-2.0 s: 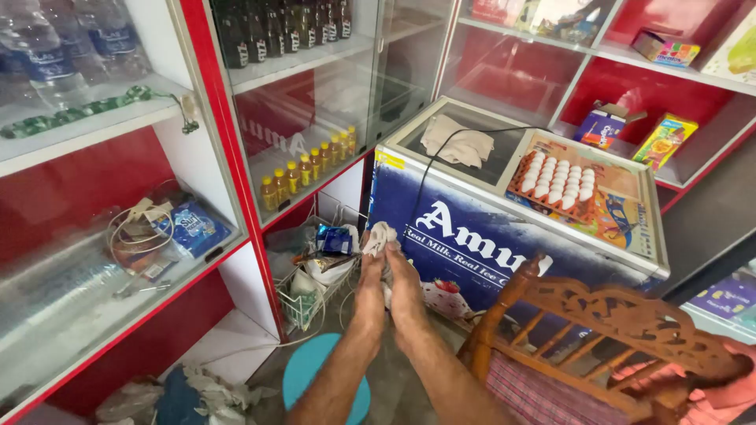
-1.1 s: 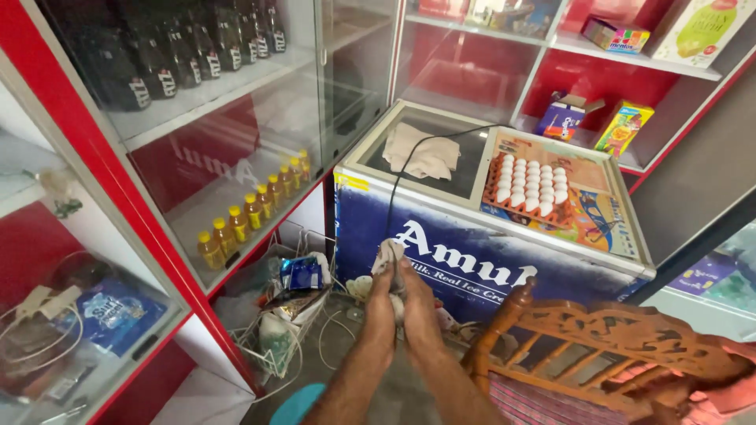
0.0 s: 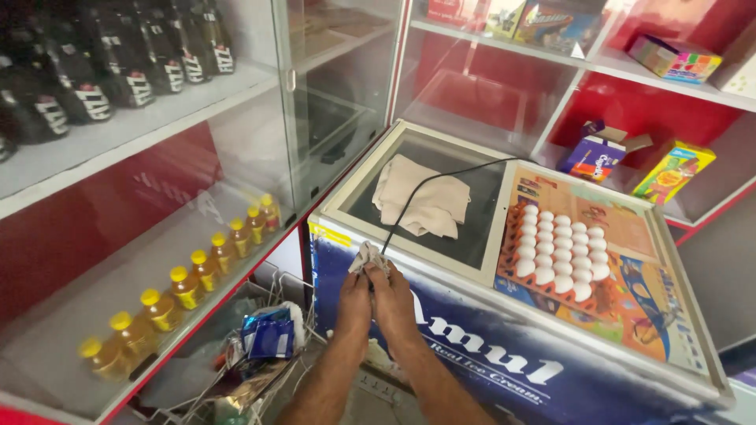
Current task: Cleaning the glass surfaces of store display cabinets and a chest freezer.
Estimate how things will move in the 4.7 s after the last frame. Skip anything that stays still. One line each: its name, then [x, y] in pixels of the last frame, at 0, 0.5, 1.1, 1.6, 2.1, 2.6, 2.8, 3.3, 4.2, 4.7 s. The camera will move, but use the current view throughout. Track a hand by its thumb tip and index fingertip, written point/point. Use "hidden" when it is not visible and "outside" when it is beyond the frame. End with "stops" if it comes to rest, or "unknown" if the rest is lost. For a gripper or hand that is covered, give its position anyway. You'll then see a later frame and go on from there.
frayed off-white cleaning rag: [370, 260] [386, 208] [378, 196] [397, 180] [421, 213] [435, 209] [442, 212] [415, 217] [444, 204] [444, 204]
folded beige cloth: [422, 198] [422, 198] [422, 198] [422, 198] [422, 198] [422, 198] [422, 198] [429, 191] [430, 173] [442, 135]
black power cable: [405, 208] [405, 208] [405, 208] [405, 208] [445, 214] [473, 217] [489, 218] stops
left hand: [363, 274]/[370, 268] [381, 212]/[387, 215] [382, 191]/[368, 186] [411, 165]/[395, 161] [424, 171]/[419, 177] [434, 167]/[435, 172] [442, 173]/[444, 170] [416, 162]/[404, 157] [419, 130]/[409, 121] [439, 98]/[428, 96]
right hand: [373, 266]/[371, 262] [396, 205]/[385, 217] [394, 198]/[388, 199] [404, 194]/[402, 187] [427, 203]/[420, 201] [434, 193]/[433, 192] [443, 192]/[454, 193] [408, 192]/[419, 176] [416, 168]/[423, 167] [463, 114]/[471, 136]

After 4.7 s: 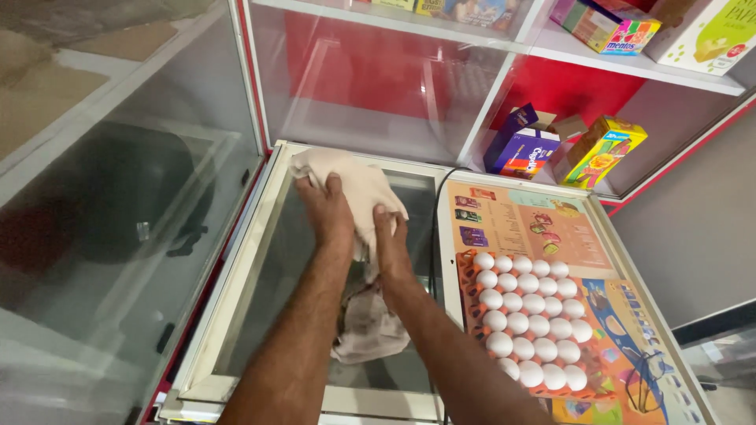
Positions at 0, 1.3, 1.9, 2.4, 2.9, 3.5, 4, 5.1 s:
frayed off-white cleaning rag: [370, 327] [370, 327] [370, 327] [370, 327] [370, 327] [375, 334] [371, 278] [404, 240]
folded beige cloth: [352, 198] [363, 232] [499, 210] [528, 214] [510, 216] stops
left hand: [333, 176]/[314, 169] [363, 212]/[363, 212] [502, 186]/[497, 186] [528, 189]/[495, 174] [436, 229]/[428, 231] [381, 294]/[366, 277] [383, 221]/[369, 217] [373, 220]/[369, 217]
right hand: [382, 208]/[399, 215] [395, 227]/[390, 230] [551, 205]/[560, 191] [545, 195]/[581, 174] [445, 230]/[442, 219] [380, 312]/[373, 262] [361, 294]/[391, 236] [431, 215]/[415, 219]

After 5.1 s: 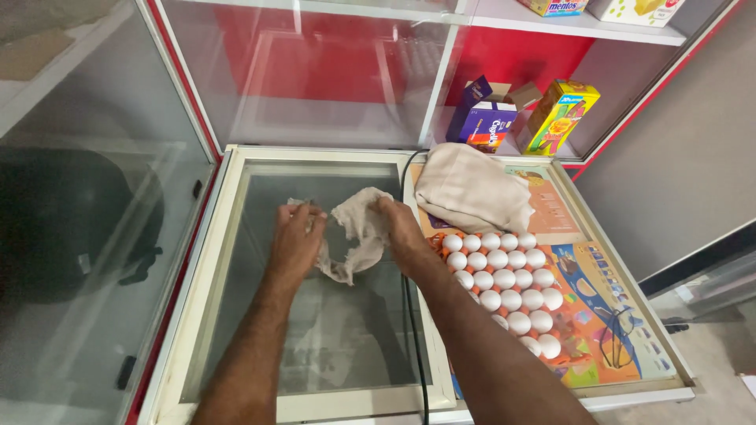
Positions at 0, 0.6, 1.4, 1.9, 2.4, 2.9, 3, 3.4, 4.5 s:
frayed off-white cleaning rag: [358, 234] [358, 273] [317, 250] [316, 214] [329, 185] [339, 173] [315, 174] [347, 168] [266, 154]
left hand: [322, 216]/[318, 214] [351, 296]/[340, 297] [286, 262]/[283, 242] [282, 239]/[280, 224] [284, 214]/[250, 191] [288, 216]/[251, 193] [289, 216]/[249, 196] [281, 211]/[242, 198] [280, 203]/[237, 176]
right hand: [383, 204]/[368, 209] [376, 207]/[390, 201] [296, 293]/[295, 256] [310, 232]/[304, 202] [314, 193]/[324, 174] [316, 184]/[334, 164] [294, 190]/[308, 164] [331, 172]/[349, 159] [250, 175]/[257, 155]

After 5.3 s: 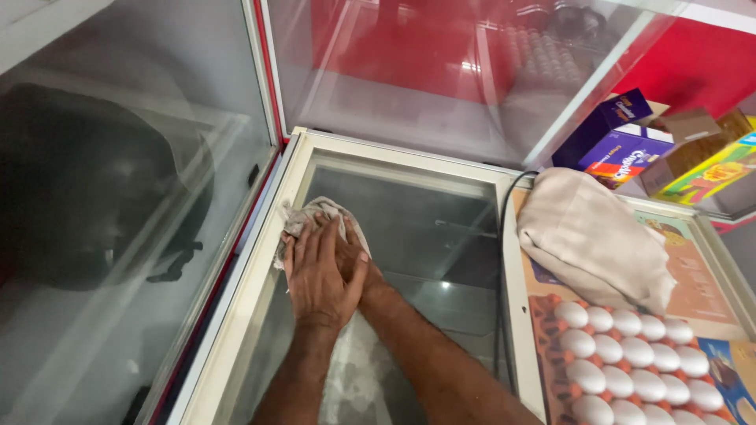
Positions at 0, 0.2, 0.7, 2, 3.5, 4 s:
frayed off-white cleaning rag: [321, 234] [325, 264] [356, 325] [460, 219] [321, 198] [295, 251]
left hand: [364, 258]/[334, 219] [372, 290]/[347, 257] [386, 294]/[357, 271] [430, 266]/[394, 241] [329, 259]/[286, 221] [298, 266]/[264, 232]
right hand: [299, 288]/[292, 238] [306, 328]/[298, 271] [319, 374]/[326, 322] [427, 228]/[447, 198] [291, 224]/[294, 182] [265, 319]/[259, 255]

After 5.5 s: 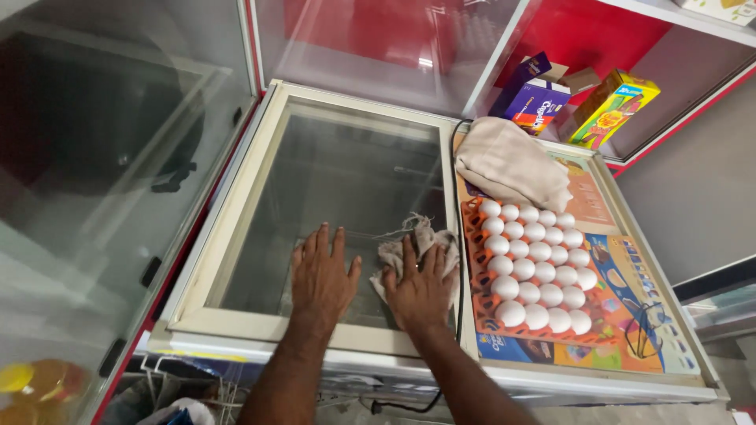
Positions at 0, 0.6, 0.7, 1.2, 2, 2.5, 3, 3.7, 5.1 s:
frayed off-white cleaning rag: [417, 260] [352, 182] [351, 176] [336, 167] [276, 121] [261, 131] [231, 73] outside outside
left hand: [358, 258]/[338, 228] [322, 202]/[317, 191] [322, 194]/[313, 184] [316, 181]/[302, 171] [252, 127]/[217, 101] [199, 66]/[202, 71] [211, 37]/[186, 26] outside outside
right hand: [389, 267]/[411, 236] [319, 209]/[326, 174] [317, 213]/[325, 175] [312, 214]/[315, 169] [311, 66]/[243, 84] [280, 95]/[247, 108] [239, 41]/[216, 34] outside outside

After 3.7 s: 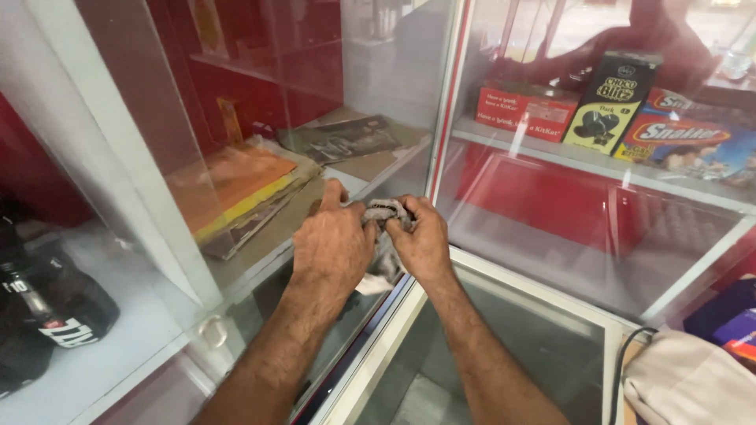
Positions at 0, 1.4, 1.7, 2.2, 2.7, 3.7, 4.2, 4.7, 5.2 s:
frayed off-white cleaning rag: [383, 236] [402, 256] [372, 233] [365, 196] [359, 171] [348, 172] [320, 196] [333, 183] [343, 145]
left hand: [373, 228]/[359, 214] [393, 210]/[368, 185] [353, 160]/[339, 142] [338, 162]/[343, 139] [330, 96]/[341, 43] [316, 98]/[307, 71] [303, 101]/[282, 51] [325, 118]/[302, 29] [332, 117]/[299, 39]
right hand: [392, 218]/[392, 202] [403, 169]/[400, 181] [381, 183]/[384, 150] [296, 216]/[302, 171] [304, 133]/[317, 83] [305, 159]/[312, 125] [259, 156]/[276, 119] [321, 139]/[351, 97] [319, 94]/[348, 36]

